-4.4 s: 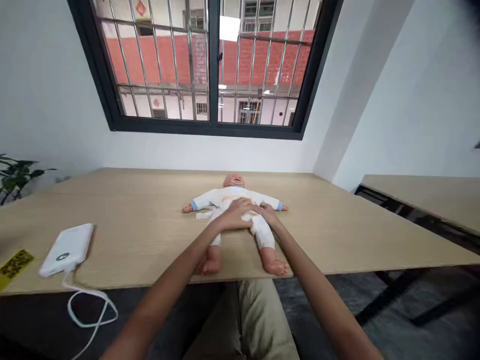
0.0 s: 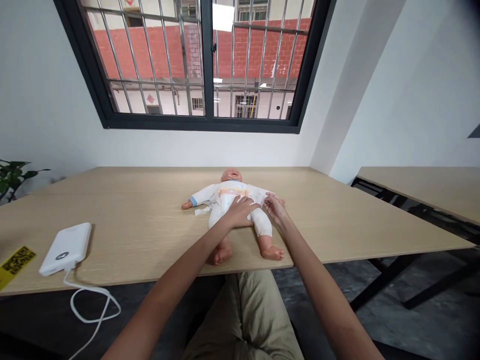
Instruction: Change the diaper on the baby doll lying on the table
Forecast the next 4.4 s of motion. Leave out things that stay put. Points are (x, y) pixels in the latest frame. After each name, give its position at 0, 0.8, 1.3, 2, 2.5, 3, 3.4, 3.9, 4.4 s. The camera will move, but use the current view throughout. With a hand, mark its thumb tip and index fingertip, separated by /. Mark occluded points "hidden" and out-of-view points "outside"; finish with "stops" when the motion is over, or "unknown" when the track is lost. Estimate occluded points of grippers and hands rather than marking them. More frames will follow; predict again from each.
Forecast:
right hand: (267, 193)/(266, 194) (267, 198)/(271, 200) (263, 198)/(267, 195) (255, 203)/(255, 196) (254, 200)/(253, 197) unknown

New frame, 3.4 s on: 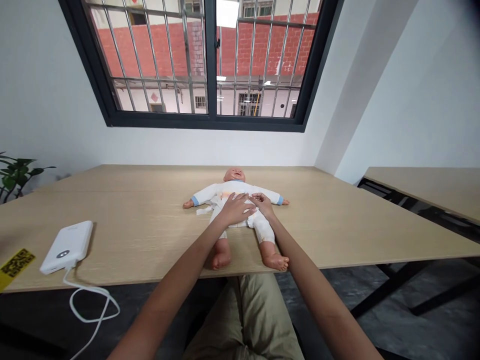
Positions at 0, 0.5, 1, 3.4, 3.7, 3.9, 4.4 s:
left hand: (255, 211)/(255, 210) (256, 211)/(250, 199) (211, 199)/(213, 196) (231, 198)/(220, 202) stops
right hand: (255, 190)/(253, 188) (253, 191)/(252, 189) (250, 199)/(247, 198) (250, 194)/(248, 195) (253, 193)/(252, 191) (253, 193)/(252, 191) unknown

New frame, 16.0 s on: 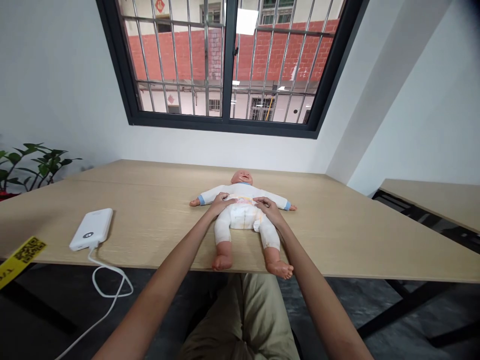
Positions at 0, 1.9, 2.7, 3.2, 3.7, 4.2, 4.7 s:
right hand: (256, 204)/(254, 201) (252, 198)/(253, 200) (265, 193)/(260, 198) (258, 194)/(251, 200) (263, 190)/(253, 195) (256, 200)/(255, 197) (253, 205)/(252, 198)

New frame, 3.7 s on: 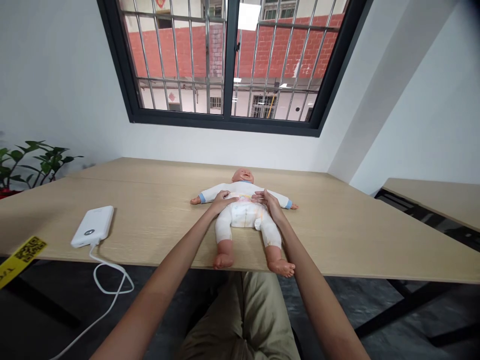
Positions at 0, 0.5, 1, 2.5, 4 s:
right hand: (265, 188)/(254, 194) (258, 199)/(256, 195) (254, 204)/(254, 196) (254, 203)/(252, 200) (254, 203)/(258, 207)

